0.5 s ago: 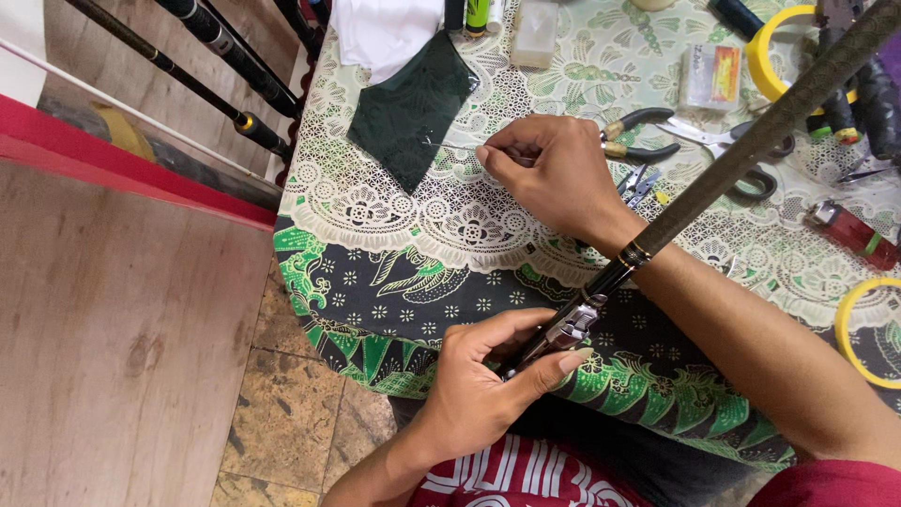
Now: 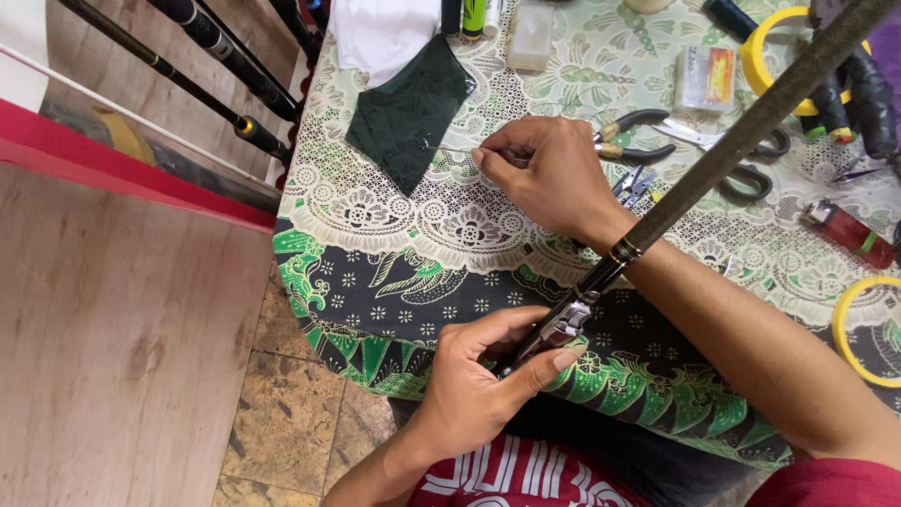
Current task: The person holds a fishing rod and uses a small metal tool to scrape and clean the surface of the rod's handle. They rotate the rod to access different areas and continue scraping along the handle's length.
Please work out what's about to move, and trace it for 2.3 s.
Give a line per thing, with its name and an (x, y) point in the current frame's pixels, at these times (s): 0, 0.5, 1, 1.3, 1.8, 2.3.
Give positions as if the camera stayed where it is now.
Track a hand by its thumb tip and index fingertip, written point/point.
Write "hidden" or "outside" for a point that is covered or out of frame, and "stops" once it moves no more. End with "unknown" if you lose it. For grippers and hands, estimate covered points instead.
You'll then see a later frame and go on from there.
dark fishing rod with metal reel seat: (684, 194) (691, 194) (782, 215) (791, 220) (783, 217) (781, 217)
thin metal scraping tool: (465, 149) (584, 230) (751, 342) (746, 346) (739, 346) (750, 345)
left hand: (571, 355)/(563, 319) (589, 351)/(573, 309) (659, 361)/(641, 316) (666, 363)/(649, 320) (658, 362)/(642, 321) (657, 363)/(640, 322)
right hand: (475, 151)/(481, 163) (613, 204)/(613, 195) (788, 363)/(800, 360) (781, 363)/(794, 359) (775, 366)/(791, 364) (787, 367)/(805, 363)

